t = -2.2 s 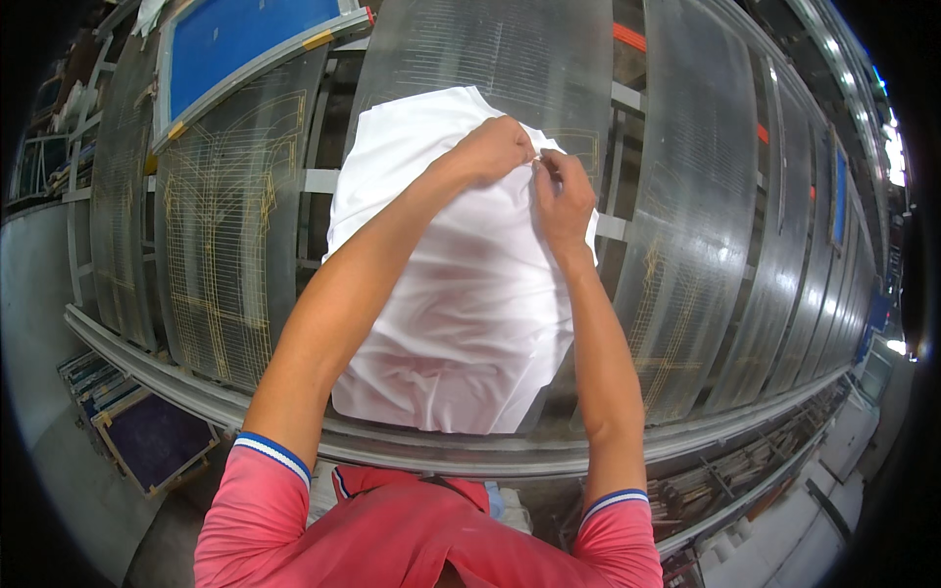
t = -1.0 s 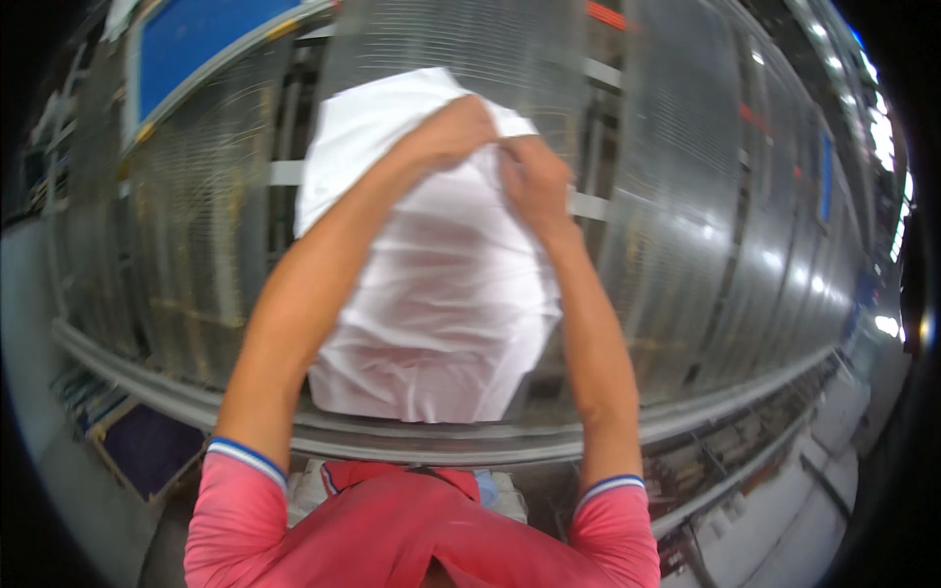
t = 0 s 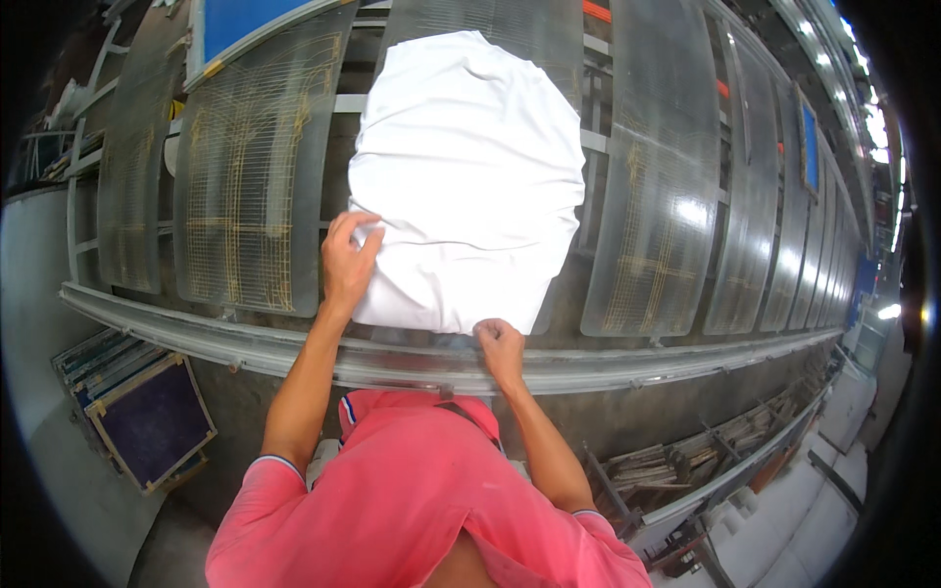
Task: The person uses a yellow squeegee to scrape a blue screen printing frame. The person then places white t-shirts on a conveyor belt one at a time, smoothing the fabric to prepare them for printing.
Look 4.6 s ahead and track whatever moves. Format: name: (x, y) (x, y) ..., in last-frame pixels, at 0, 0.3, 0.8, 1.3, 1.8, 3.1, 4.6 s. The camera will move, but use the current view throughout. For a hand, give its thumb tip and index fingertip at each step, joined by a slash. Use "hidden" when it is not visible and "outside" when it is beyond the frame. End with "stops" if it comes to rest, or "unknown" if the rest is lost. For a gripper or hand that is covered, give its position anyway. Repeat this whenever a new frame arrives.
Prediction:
white t-shirt panel: (465, 184) (463, 186) (467, 177) (464, 186) (376, 228) (622, 335) (616, 294)
left hand: (379, 232)/(375, 221) (354, 298)/(350, 288) (336, 301)/(336, 295) (351, 307)/(353, 299) (339, 204)/(361, 180) (595, 346)/(598, 331) (564, 315)/(563, 311)
right hand: (481, 328)/(482, 327) (487, 315)/(494, 316) (524, 305)/(528, 308) (561, 303)/(560, 297) (381, 445)/(349, 422) (689, 358)/(681, 347) (683, 320)/(675, 316)

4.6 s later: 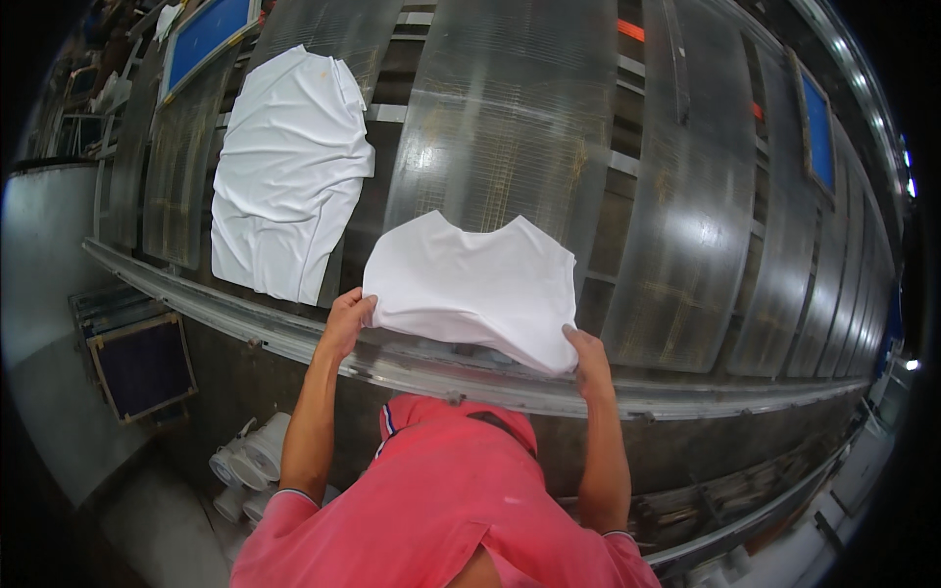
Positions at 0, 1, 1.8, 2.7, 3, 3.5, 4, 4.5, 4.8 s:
white t-shirt panel: (470, 291) (485, 269) (483, 249) (479, 250) (479, 255) (481, 264) stops
left hand: (373, 298)/(378, 295) (347, 251)/(351, 243) (383, 238)/(378, 237) (382, 241)/(378, 215) (380, 249)/(376, 222) (369, 263)/(366, 241) (364, 267)/(359, 264) (356, 267)/(364, 270) (355, 283)/(355, 275)
right hand: (561, 337)/(558, 332) (648, 319)/(649, 302) (592, 277)/(595, 271) (597, 289)/(604, 274) (595, 295)/(602, 280) (592, 306)/(602, 289) (594, 323)/(595, 317) (590, 315)/(585, 310) (593, 322)/(599, 321)

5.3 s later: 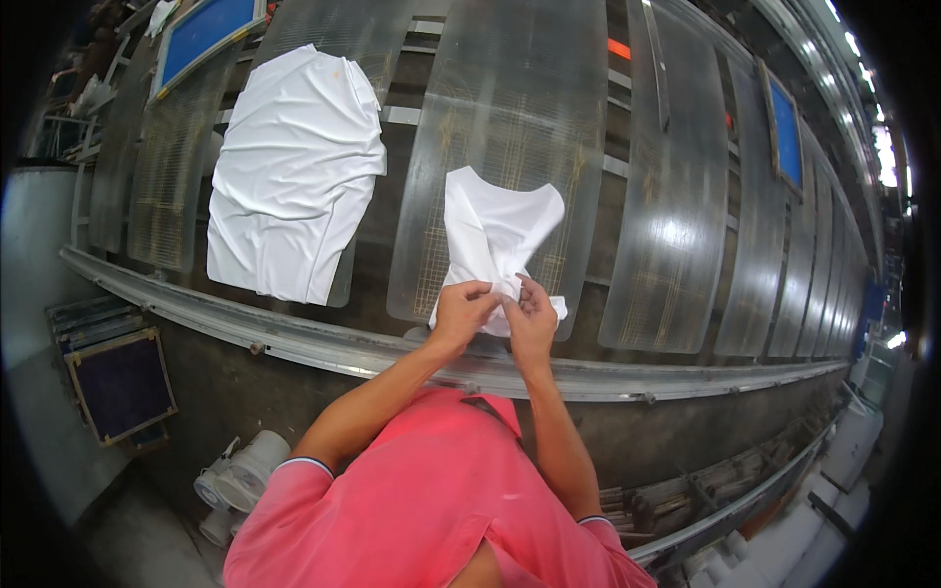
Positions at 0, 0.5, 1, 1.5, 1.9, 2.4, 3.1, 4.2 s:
white t-shirt panel: (497, 250) (496, 253) (495, 254) (494, 252) (490, 252) (491, 254) (491, 253) (730, 397)
right hand: (509, 297)/(520, 279) (501, 308)/(513, 300) (498, 310)/(506, 306) (508, 305)/(512, 299) (493, 309)/(495, 298) (491, 312)/(493, 298) (487, 305)/(491, 296) (863, 406)/(871, 385)

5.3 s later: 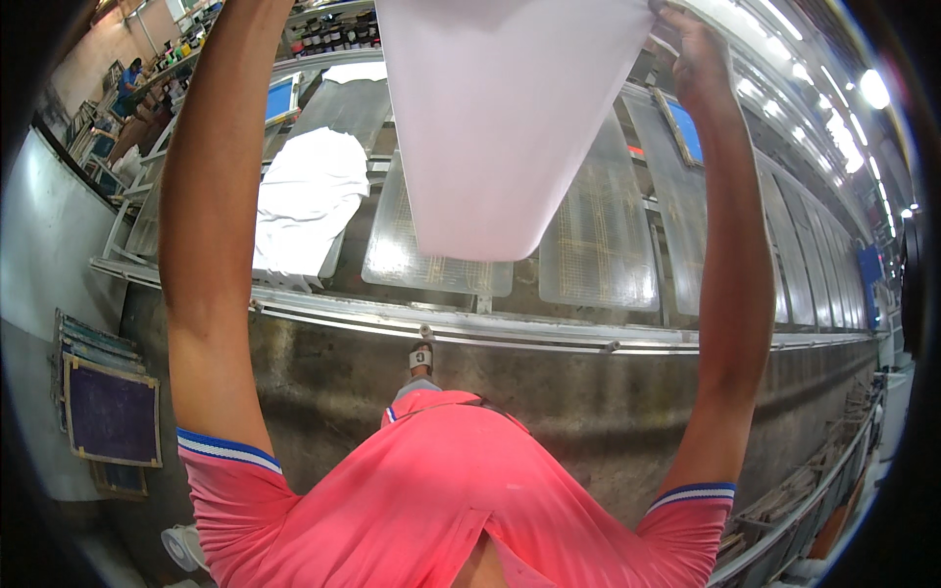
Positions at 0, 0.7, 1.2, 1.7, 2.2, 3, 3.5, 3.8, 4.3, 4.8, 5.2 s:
white t-shirt panel: (500, 103) (482, 128) (492, 141) (482, 105) (463, 123) (464, 192) (454, 167) (448, 122) (443, 130) (461, 218) (470, 254)
left hand: outside outside outside outside outside (439, 109)/(440, 114) (420, 101)/(420, 106) (388, 38)/(395, 41) (262, 33)/(283, 16) (383, 121)/(394, 123) (427, 180)/(435, 181)
right hand: (662, 11)/(654, 5) (628, 81)/(611, 83) (671, 13)/(659, 10) outside (597, 36)/(585, 38) (523, 145)/(523, 147) (528, 146)/(526, 147) (557, 121)/(553, 120) (648, 168)/(635, 159) (620, 236)/(609, 232) (561, 261)/(553, 257)

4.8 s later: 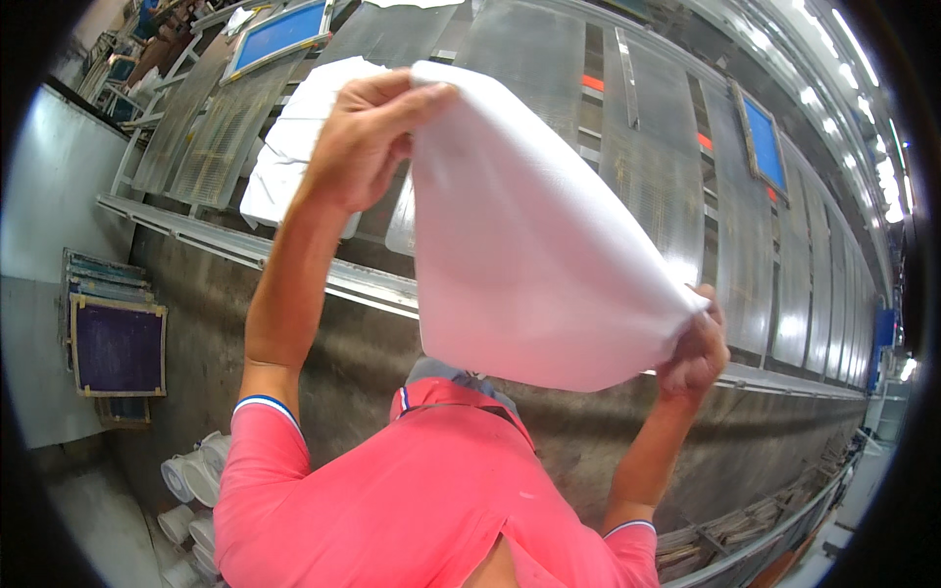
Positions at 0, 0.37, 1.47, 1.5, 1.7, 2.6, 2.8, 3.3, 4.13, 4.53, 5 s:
white t-shirt panel: (529, 257) (517, 248) (485, 280) (484, 282) (484, 284) (509, 257) (504, 248) (492, 279) (527, 258) (523, 257) (518, 281)
left hand: (436, 94)/(452, 97) (479, 148)/(487, 148) (441, 274)/(441, 277) (440, 276)/(440, 280) (437, 276)/(438, 281) (457, 226)/(457, 224) (455, 234)/(457, 231) (452, 267)/(454, 271) (484, 232)/(492, 234) (490, 242)/(493, 247) (480, 269)/(482, 274)
right hand: (704, 311)/(693, 297) (616, 274)/(608, 265) (537, 311)/(537, 318) (536, 313)/(536, 320) (534, 313)/(535, 321) (573, 278)/(569, 278) (564, 286)/(560, 284) (539, 303)/(537, 309) (593, 271)/(585, 268) (575, 277)/(573, 283) (568, 305)/(566, 312)

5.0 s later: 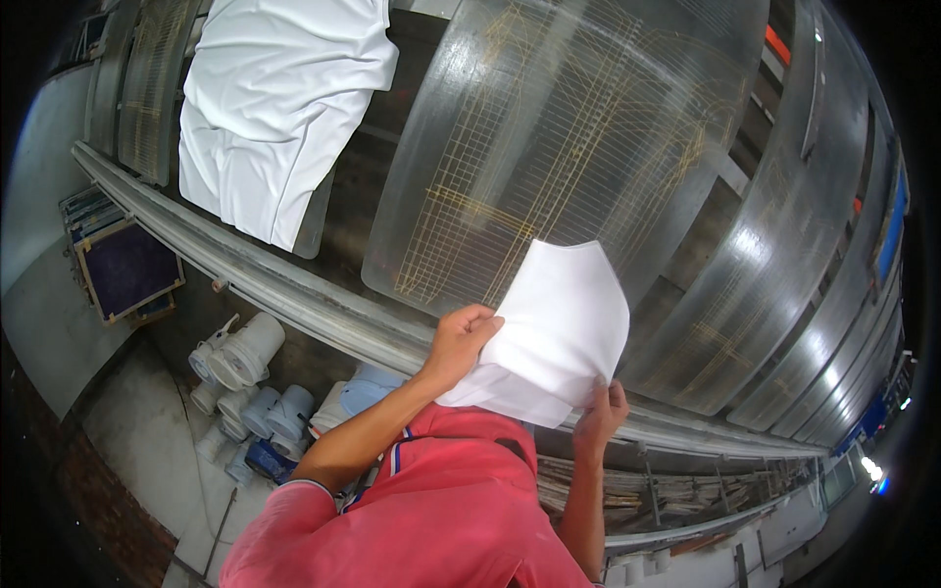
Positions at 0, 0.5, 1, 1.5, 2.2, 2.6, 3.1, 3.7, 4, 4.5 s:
left hand: (502, 322)/(503, 325) (492, 325)/(494, 329) (490, 328)/(490, 330) (489, 326)/(488, 330) (488, 311)/(480, 335) (484, 311)/(473, 324) (521, 335)/(520, 274) (535, 321)/(525, 262) (498, 295)/(486, 260) (482, 354)/(471, 351)
right hand: (599, 379)/(593, 386) (589, 381)/(582, 390) (585, 385)/(578, 390) (584, 384)/(576, 388) (586, 377)/(579, 380) (584, 376)/(577, 380) (579, 376)/(574, 382) (579, 373)/(573, 378) (585, 370)/(581, 368) (588, 363)/(591, 358)

